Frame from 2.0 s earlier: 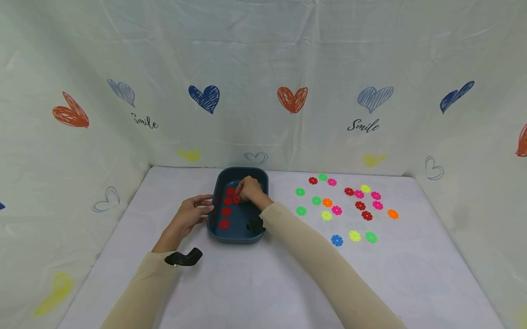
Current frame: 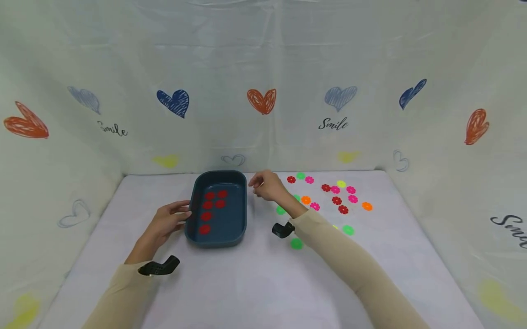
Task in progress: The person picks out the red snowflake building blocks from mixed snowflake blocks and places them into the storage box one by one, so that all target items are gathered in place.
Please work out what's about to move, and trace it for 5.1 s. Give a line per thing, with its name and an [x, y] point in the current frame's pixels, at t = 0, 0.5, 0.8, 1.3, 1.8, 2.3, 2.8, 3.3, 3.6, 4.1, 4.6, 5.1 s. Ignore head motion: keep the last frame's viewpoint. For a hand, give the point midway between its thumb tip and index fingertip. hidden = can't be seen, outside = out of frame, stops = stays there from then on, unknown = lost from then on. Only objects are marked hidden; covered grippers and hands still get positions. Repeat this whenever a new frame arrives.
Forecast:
red snowflake block: [291, 179] [291, 179] [291, 179] [291, 179] [291, 179] [291, 179] [289, 180] [287, 182] [287, 183] [288, 186] [288, 190] [284, 192]
right hand: [249, 189] [271, 195] [281, 192] [290, 184] [293, 181] [291, 181] [287, 181] [285, 182] [285, 185] [287, 187] [288, 189] [284, 192]

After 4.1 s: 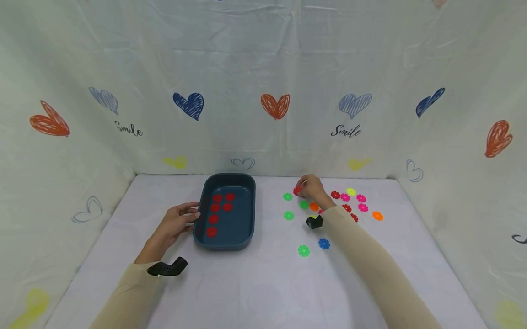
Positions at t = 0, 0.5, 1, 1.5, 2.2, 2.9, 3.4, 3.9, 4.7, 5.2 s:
red snowflake block: [297, 191] [298, 195] [293, 197] [285, 194] [264, 195] [245, 197] [233, 199] [224, 199] [219, 200] [219, 204]
right hand: [296, 191] [298, 194] [293, 196] [285, 194] [262, 194] [242, 197] [231, 200] [221, 198] [217, 199] [217, 203]

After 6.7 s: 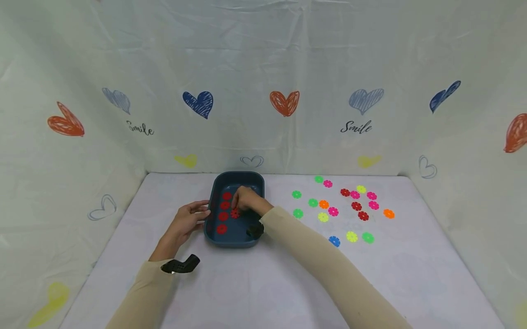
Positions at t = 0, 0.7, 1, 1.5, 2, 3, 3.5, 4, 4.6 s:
right hand: [234, 213] [237, 200] [248, 196] [271, 199] [294, 201] [329, 207] [347, 208] [361, 211] [368, 213]

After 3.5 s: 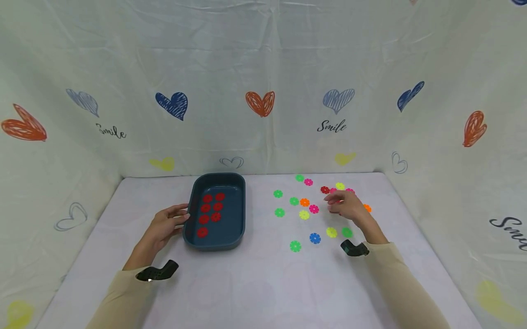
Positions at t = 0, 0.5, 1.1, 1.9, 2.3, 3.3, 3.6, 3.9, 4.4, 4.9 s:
red snowflake block: [342, 212] [342, 212] [342, 212] [342, 211] [341, 211] [341, 212] [334, 207] [323, 203] [296, 201] [266, 201]
right hand: [326, 206] [339, 208] [347, 210] [344, 212] [342, 215] [343, 212] [335, 207] [324, 202] [296, 200] [265, 200]

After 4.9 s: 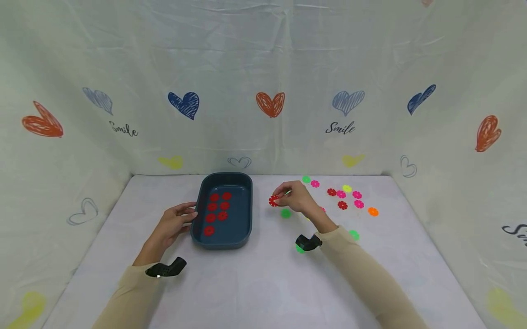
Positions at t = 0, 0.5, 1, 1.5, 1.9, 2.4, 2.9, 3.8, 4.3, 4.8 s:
red snowflake block: [273, 201] [248, 205] [232, 211] [224, 216] [221, 220] [221, 223] [221, 223] [221, 229] stops
right hand: [272, 201] [246, 205] [229, 211] [220, 215] [218, 220] [219, 223] [218, 222] [219, 224] [227, 215] [251, 206]

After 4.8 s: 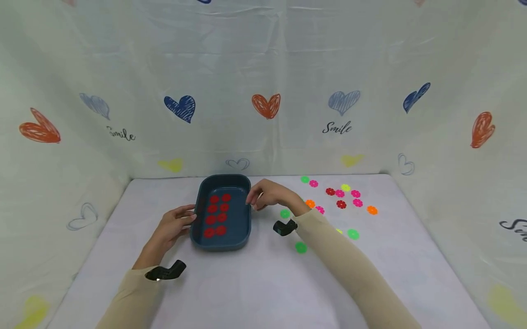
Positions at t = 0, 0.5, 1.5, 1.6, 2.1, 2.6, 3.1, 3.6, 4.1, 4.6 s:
red snowflake block: [341, 204] [341, 204] [341, 204] [341, 204] [341, 204] [341, 204] [341, 204] [337, 205] [334, 208] [328, 209]
right hand: [249, 207] [274, 202] [318, 202] [323, 201] [337, 202] [345, 203] [344, 203] [335, 206] [334, 208] [329, 209]

